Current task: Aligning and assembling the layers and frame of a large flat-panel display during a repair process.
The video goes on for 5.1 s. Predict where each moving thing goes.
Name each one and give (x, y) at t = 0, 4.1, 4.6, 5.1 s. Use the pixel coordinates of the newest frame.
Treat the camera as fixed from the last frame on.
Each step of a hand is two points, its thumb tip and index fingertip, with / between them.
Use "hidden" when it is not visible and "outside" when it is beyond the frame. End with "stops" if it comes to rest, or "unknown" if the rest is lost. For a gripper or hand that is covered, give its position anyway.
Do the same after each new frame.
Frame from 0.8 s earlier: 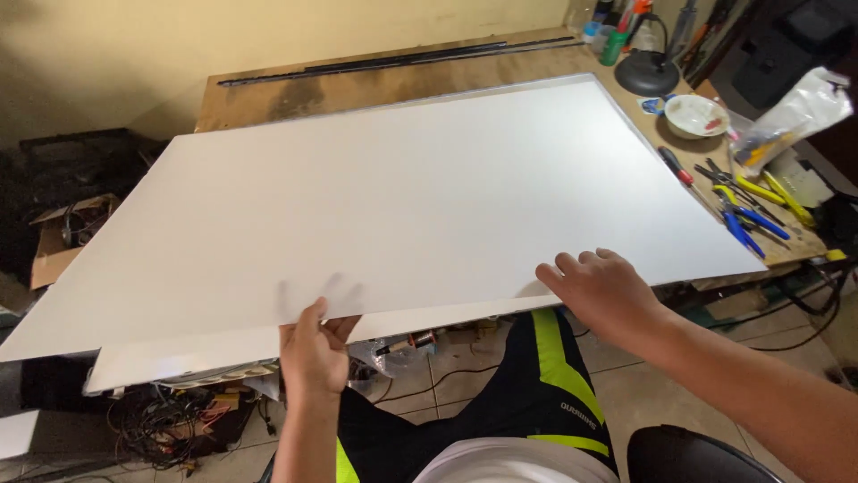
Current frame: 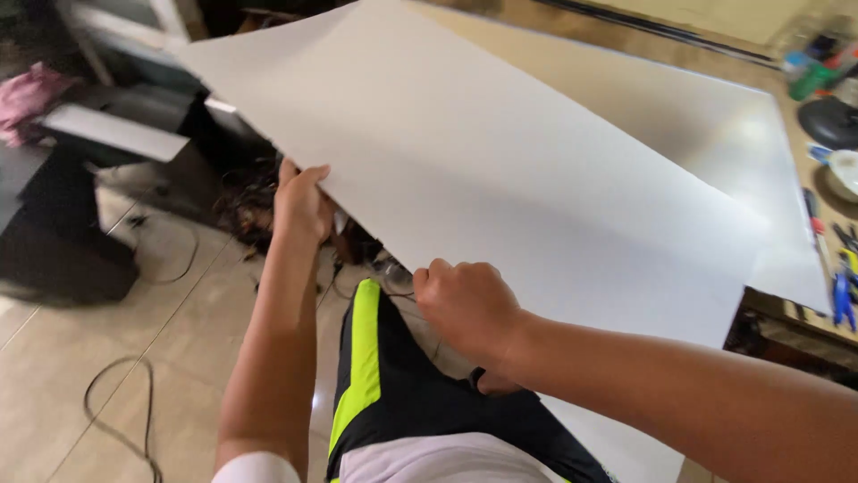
large white diffuser sheet: (496, 188) (545, 149) (539, 101) (528, 81)
left hand: (324, 166)/(295, 149) (577, 29)/(567, 27) (538, 22)/(536, 16) (408, 153)/(414, 139)

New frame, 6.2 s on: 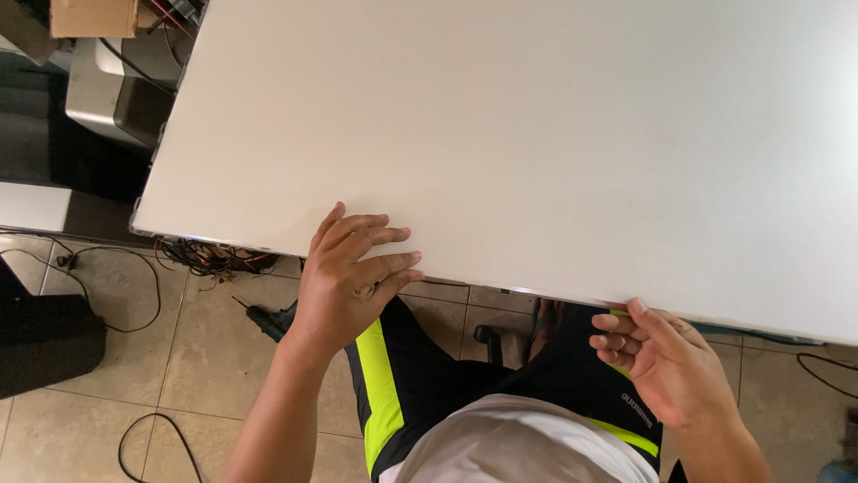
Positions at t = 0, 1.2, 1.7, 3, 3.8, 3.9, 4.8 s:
large white diffuser sheet: (516, 101) (527, 97) (523, 94) (524, 87) (497, 89) (500, 90) (598, 95)
left hand: (421, 270)/(416, 263) (419, 267)/(407, 265) (416, 264)/(403, 265) (414, 266)/(269, 239) (412, 264)/(269, 261) (410, 264)/(267, 263) (414, 268)/(265, 248)
right hand: (637, 304)/(621, 312) (507, 281)/(488, 236) (506, 274)/(481, 249) (516, 280)/(512, 281) (574, 299)/(575, 291) (578, 295)/(578, 291) (654, 307)/(664, 307)

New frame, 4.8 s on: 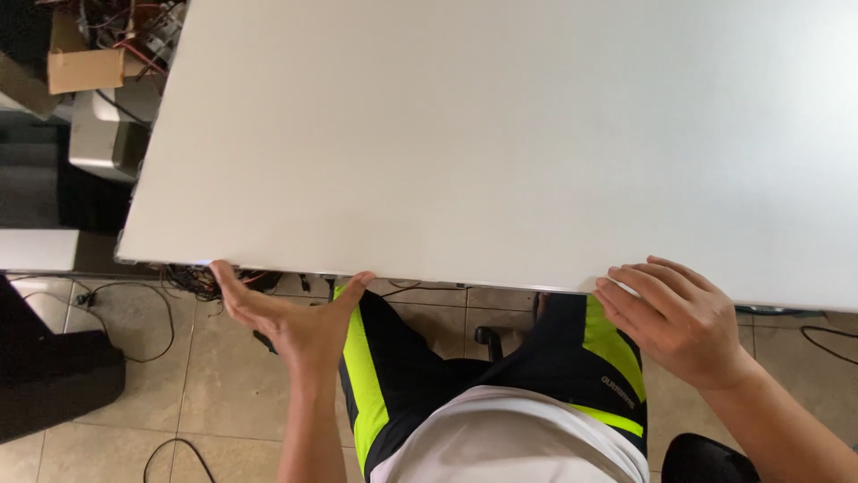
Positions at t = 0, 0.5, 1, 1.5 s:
large white diffuser sheet: (509, 94) (547, 94) (607, 97) (612, 109)
left hand: (368, 272)/(219, 265) (358, 266)/(239, 262) (345, 275)/(244, 252) (325, 274)/(233, 267)
right hand: (598, 289)/(604, 287) (701, 293)/(727, 280) outside outside

